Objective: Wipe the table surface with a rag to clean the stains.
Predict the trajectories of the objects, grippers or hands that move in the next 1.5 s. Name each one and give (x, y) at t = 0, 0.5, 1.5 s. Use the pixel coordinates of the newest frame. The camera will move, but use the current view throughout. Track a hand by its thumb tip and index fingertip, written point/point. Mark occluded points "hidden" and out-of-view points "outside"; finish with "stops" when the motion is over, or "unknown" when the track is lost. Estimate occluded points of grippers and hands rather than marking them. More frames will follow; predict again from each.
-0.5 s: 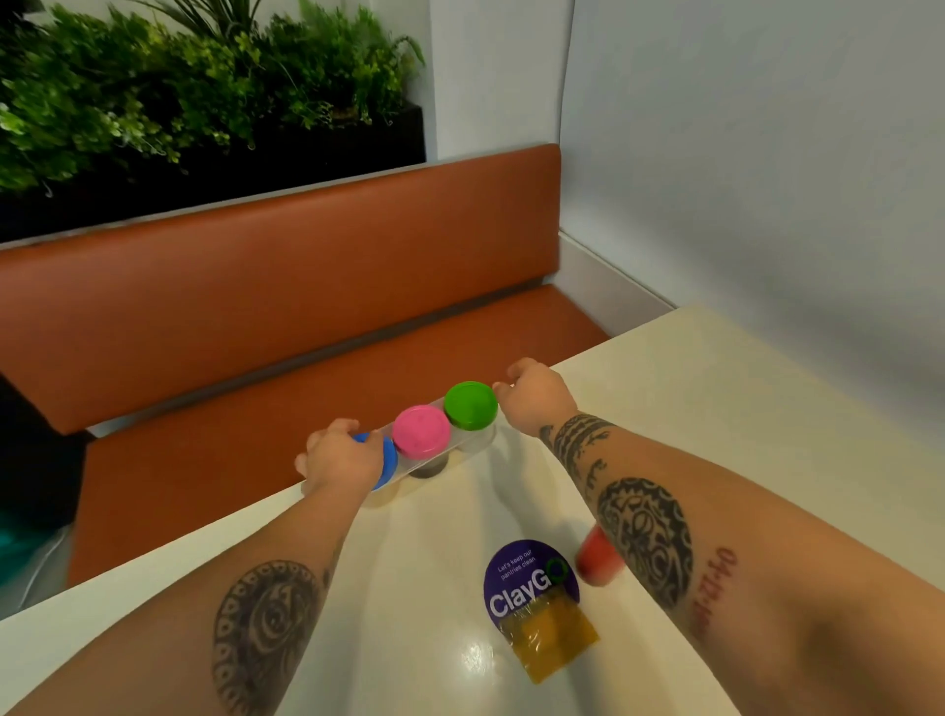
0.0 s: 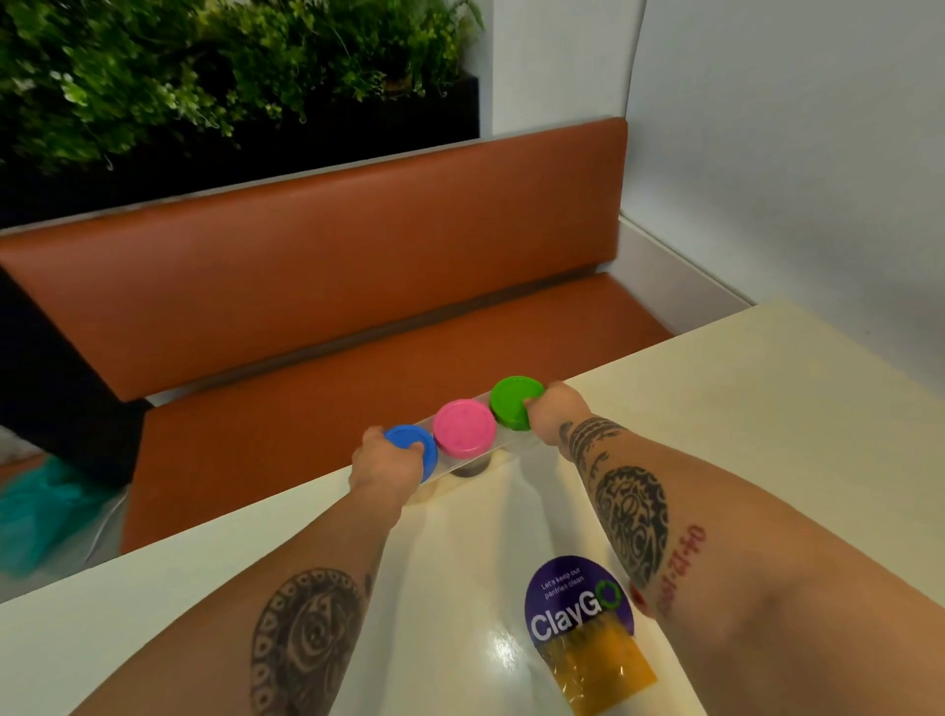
clear condiment tray with blue, pink and green lidded jars: (464, 431) (448, 457) (580, 662)
left hand: (412, 448)/(378, 429) (382, 436)/(343, 404) (515, 557)/(512, 500)
right hand: (530, 397)/(545, 396) (530, 470)/(546, 462) outside

